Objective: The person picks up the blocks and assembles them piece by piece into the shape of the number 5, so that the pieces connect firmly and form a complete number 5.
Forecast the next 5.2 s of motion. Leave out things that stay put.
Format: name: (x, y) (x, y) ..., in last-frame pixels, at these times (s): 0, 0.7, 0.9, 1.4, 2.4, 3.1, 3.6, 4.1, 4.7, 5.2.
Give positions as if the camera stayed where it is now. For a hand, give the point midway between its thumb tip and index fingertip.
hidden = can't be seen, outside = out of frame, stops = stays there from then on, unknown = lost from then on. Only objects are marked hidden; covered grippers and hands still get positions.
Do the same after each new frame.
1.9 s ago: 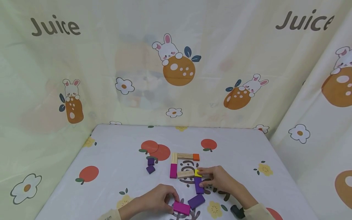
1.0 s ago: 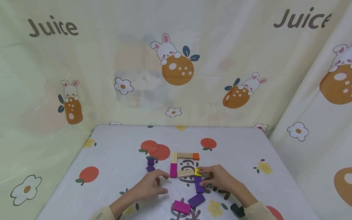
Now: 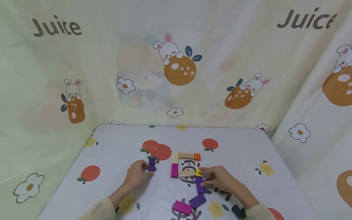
small purple cube block: (152, 169) (155, 172) (156, 174) (159, 183) (168, 197) (171, 199) stops
left hand: (158, 168) (159, 170) (162, 172) (165, 180) (173, 194) (176, 198) (171, 178) (156, 158) stops

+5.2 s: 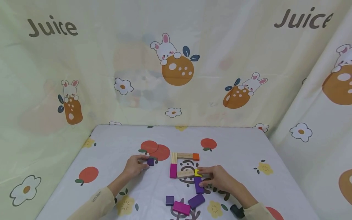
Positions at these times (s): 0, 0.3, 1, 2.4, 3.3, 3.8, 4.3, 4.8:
small purple cube block: (150, 162) (150, 162) (158, 174) (163, 194) (162, 196) stops
left hand: (155, 160) (155, 160) (163, 173) (170, 190) (175, 200) (176, 200) (169, 195) (176, 201)

